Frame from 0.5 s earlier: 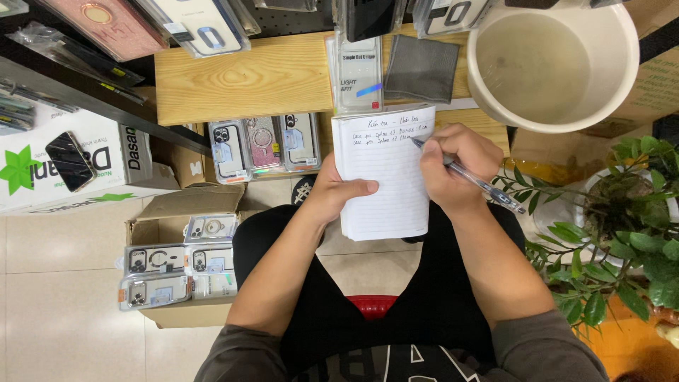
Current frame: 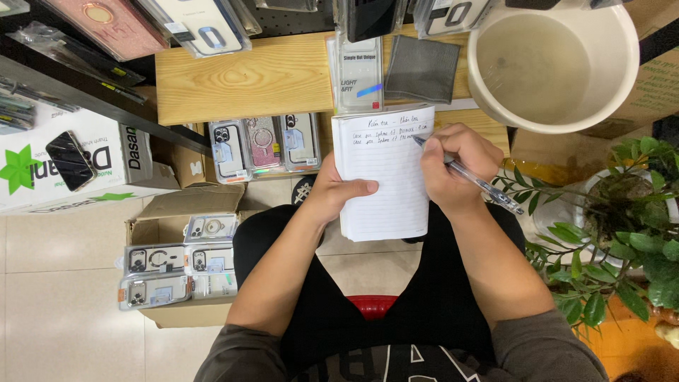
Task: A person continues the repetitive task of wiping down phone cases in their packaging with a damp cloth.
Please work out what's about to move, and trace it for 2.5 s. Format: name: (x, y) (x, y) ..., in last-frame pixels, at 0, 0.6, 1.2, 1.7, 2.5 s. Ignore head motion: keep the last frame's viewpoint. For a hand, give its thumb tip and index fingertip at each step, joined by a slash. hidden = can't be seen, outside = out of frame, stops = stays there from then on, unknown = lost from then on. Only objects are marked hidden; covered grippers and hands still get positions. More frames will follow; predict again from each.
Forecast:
white lined notebook: (384, 173) (384, 174) (383, 174) (382, 174) (397, 210)
clear ballpoint pen: (469, 175) (472, 175) (471, 173) (478, 172) (470, 118)
left hand: (382, 194)/(377, 151) (382, 194)/(377, 149) (383, 195)/(378, 151) (382, 194)/(376, 150) (395, 220)/(409, 189)
right hand: (434, 136)/(439, 162) (436, 138)/(441, 159) (436, 137)/(441, 161) (439, 136)/(445, 161) (437, 93)/(433, 99)

